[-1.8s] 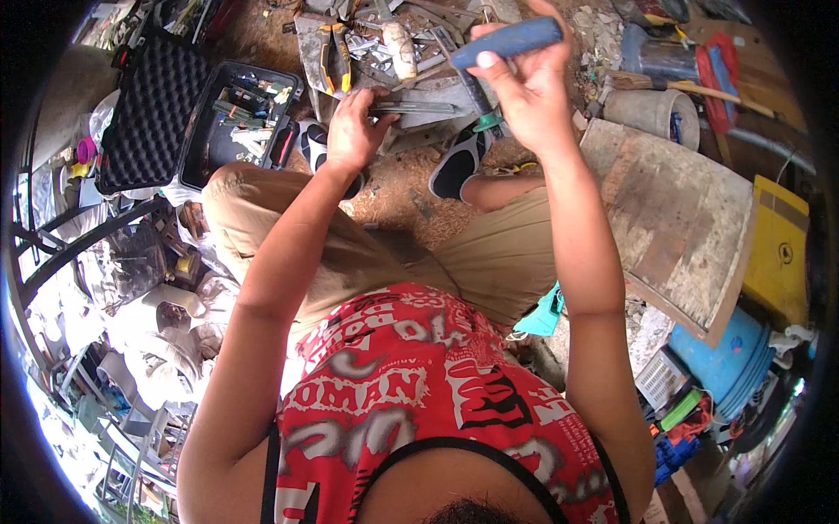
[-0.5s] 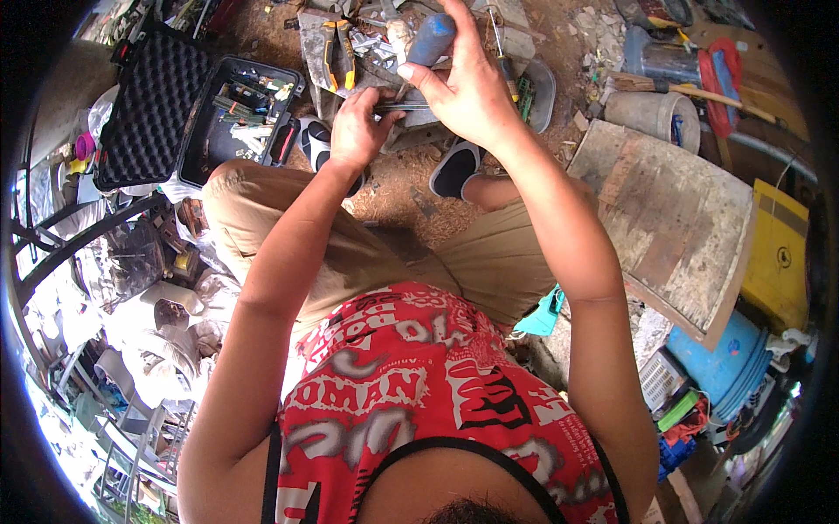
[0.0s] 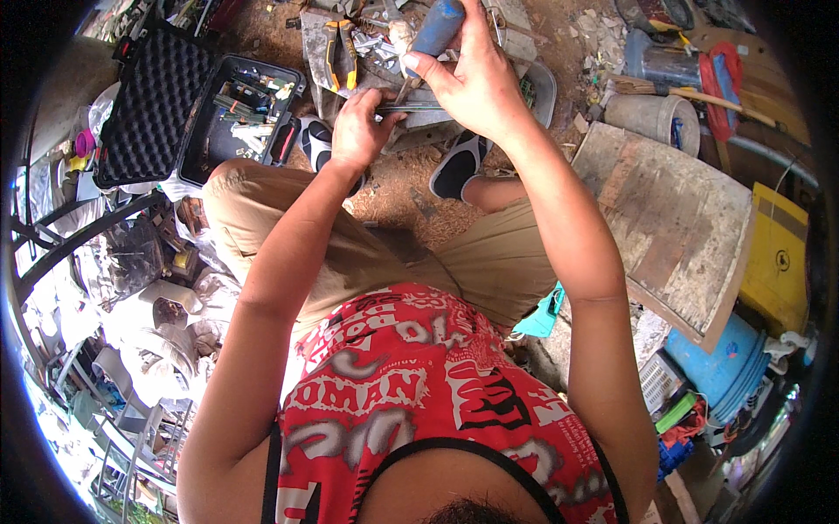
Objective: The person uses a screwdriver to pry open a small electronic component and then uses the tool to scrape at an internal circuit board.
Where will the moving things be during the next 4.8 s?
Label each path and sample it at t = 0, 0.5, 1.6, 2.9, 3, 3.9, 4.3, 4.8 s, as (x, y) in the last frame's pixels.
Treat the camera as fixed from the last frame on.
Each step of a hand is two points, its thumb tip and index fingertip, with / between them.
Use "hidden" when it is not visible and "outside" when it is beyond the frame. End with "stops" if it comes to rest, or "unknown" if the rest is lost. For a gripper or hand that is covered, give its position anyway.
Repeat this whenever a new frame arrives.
blue-handled screwdriver: (431, 38) (493, 36) (487, 36) (484, 39) (480, 38) (519, 44) (512, 43) (499, 44)
memory stick with metal cover: (412, 107) (426, 108) stops
left hand: (401, 116)/(389, 98) (397, 116)/(394, 105) (418, 111)/(418, 100) (433, 115)/(420, 97) (432, 115)/(418, 98) (435, 113)/(416, 85) stops
right hand: (418, 55)/outside (477, 49)/outside (476, 51)/outside (471, 52)/outside (468, 51)/outside (534, 40)/(555, 4) (525, 38)/outside (486, 50)/outside

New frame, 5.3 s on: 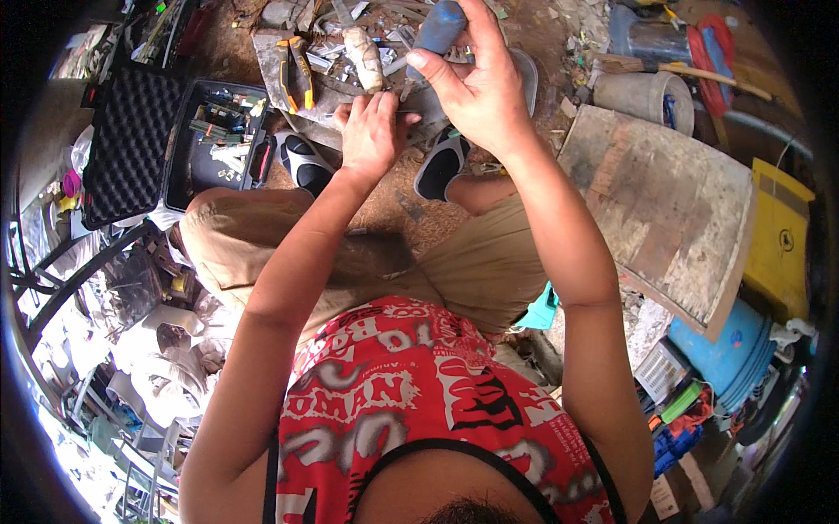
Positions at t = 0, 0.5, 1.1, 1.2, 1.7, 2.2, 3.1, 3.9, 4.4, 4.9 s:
blue-handled screwdriver: (434, 39) (433, 35) (434, 48) (436, 48) (444, 52) (442, 57) (430, 83) (439, 102) (435, 126) (415, 104)
hammer with black and green handle: (446, 90) (446, 90) (446, 90) (446, 90) (438, 84) (705, 67) (466, 74) (437, 67) stops
left hand: (411, 116)/(395, 104) (406, 107)/(395, 98) (401, 108)/(397, 99) (403, 108)/(399, 98) (404, 107)/(400, 98) (400, 109)/(398, 100) (396, 113)/(395, 100) (408, 109)/(399, 98) (370, 116)/(364, 94) (364, 121)/(380, 99)
right hand: (422, 55)/outside (424, 52)/outside (479, 34)/outside (466, 75)/(493, 36) (442, 113)/(454, 94) (689, 101)/(678, 29) (446, 112)/(459, 74) (467, 109)/(471, 94) (464, 164)/(469, 155) (446, 128)/(449, 121)

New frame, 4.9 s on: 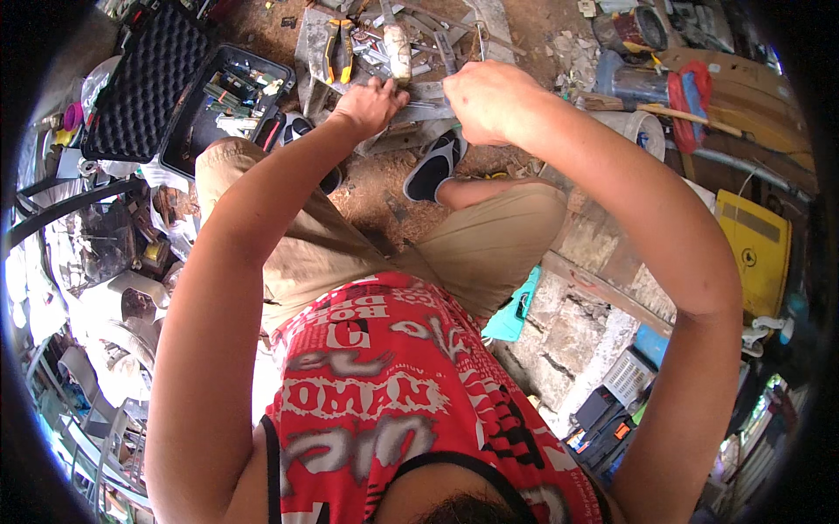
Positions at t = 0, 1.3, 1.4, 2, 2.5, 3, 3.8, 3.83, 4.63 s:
blue-handled screwdriver: (450, 89) (458, 160) (453, 155) (463, 162) (453, 137) (513, 143) (515, 142) (518, 139) (387, 147)
memory stick with metal cover: (414, 105) (402, 110) (401, 110) (405, 108) (404, 102) (408, 163) (377, 157) (369, 156) (309, 167)
left hand: (383, 108)/(400, 93) (375, 104)/(379, 115) (374, 105)/(376, 116) (380, 105)/(381, 124) (388, 111)/(393, 126) (386, 157)/(368, 168) (341, 140)/(351, 144) (334, 142)/(344, 146) (342, 149)/(323, 133)
right hand: (473, 111)/(473, 108) (471, 191)/(467, 155) (466, 187)/(463, 151) (475, 195)/(470, 157) (462, 177)/(461, 135) (494, 165)/(498, 148) (500, 124)/(485, 124) (497, 124)/(484, 125) (351, 178)/(364, 158)

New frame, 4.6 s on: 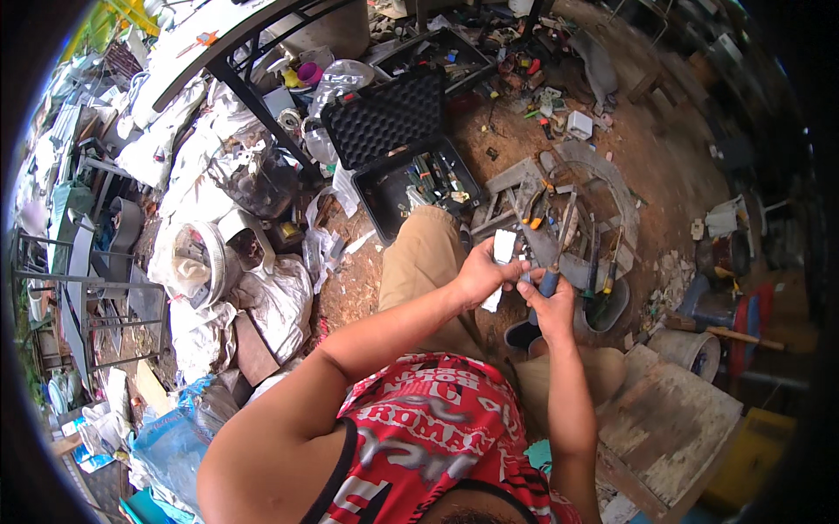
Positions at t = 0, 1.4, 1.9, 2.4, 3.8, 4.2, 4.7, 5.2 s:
blue-handled screwdriver: (548, 279) (564, 351) (574, 346) (588, 353) (599, 294) (616, 271) (604, 246) (598, 237)
memory stick with metal cover: (499, 262) (528, 322) (539, 313) (558, 326) (554, 265) stops
left hand: (527, 263)/(519, 248) (224, 14)/(207, 15) outside (549, 322)/(567, 300) (537, 261)/(540, 251) stops
right hand: (518, 285)/(530, 279) (535, 354)/(555, 343) (547, 346)/(566, 335) (570, 354)/(582, 333) (588, 300)/(596, 285) (622, 281)/(628, 268) (606, 257)/(615, 237) (600, 247)/(603, 224)

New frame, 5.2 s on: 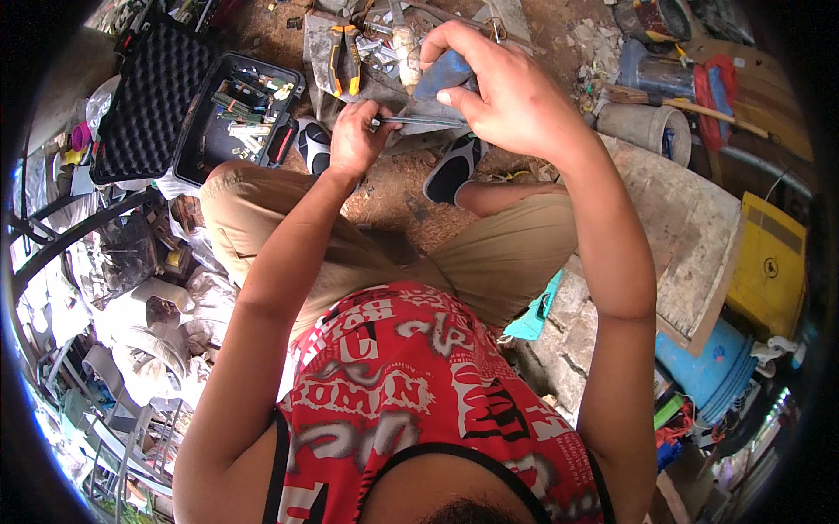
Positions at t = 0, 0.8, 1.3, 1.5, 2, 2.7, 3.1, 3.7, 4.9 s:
blue-handled screwdriver: (438, 76) (423, 57) (435, 87) (454, 62) (442, 75) (435, 69) (436, 70) (442, 64) (444, 54)
left hand: (397, 126)/(384, 116) (410, 122)/(394, 108) (410, 122)/(397, 108) (410, 125)/(400, 100) (412, 129)/(400, 104) (412, 121)/(404, 102) (410, 120)/(399, 104) (404, 119)/(399, 100) (419, 121)/(400, 100)
right hand: (451, 89)/(436, 53) (432, 71)/outside (429, 104)/(445, 23) (454, 87)/(468, 18) (439, 93)/(442, 36) (435, 85)/(438, 21) (439, 82)/(443, 15) (453, 78)/outside (446, 73)/outside

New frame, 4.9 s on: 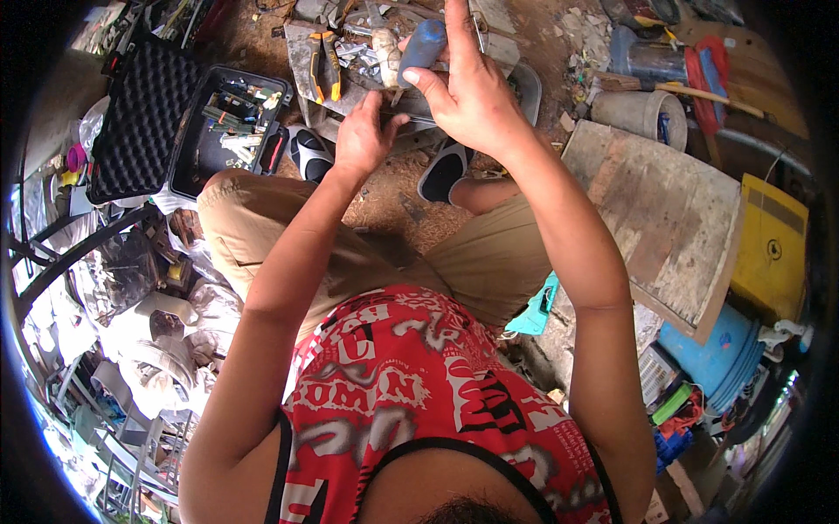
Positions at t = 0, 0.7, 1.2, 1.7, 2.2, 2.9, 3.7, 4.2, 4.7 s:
blue-handled screwdriver: (418, 52) (419, 52) (423, 55) (415, 51) (419, 55) (406, 58) (417, 68) (418, 63) (411, 80)
hammer with black and green handle: hidden hidden hidden hidden (456, 86) (465, 70) (567, 17) (461, 52) hidden
left hand: (405, 122)/(385, 101) (399, 119)/(386, 106) (403, 116)/(394, 104) (397, 109)/(391, 106) (392, 110)/(391, 105) (390, 109)/(386, 108) (393, 109)/(385, 109) stops
right hand: (423, 71)/outside (426, 73)/outside (431, 68)/outside (424, 66)/outside (496, 38)/(579, 10) (463, 90)/(467, 87) (549, 47)/outside (461, 98)/(467, 61) (416, 96)/(418, 63)

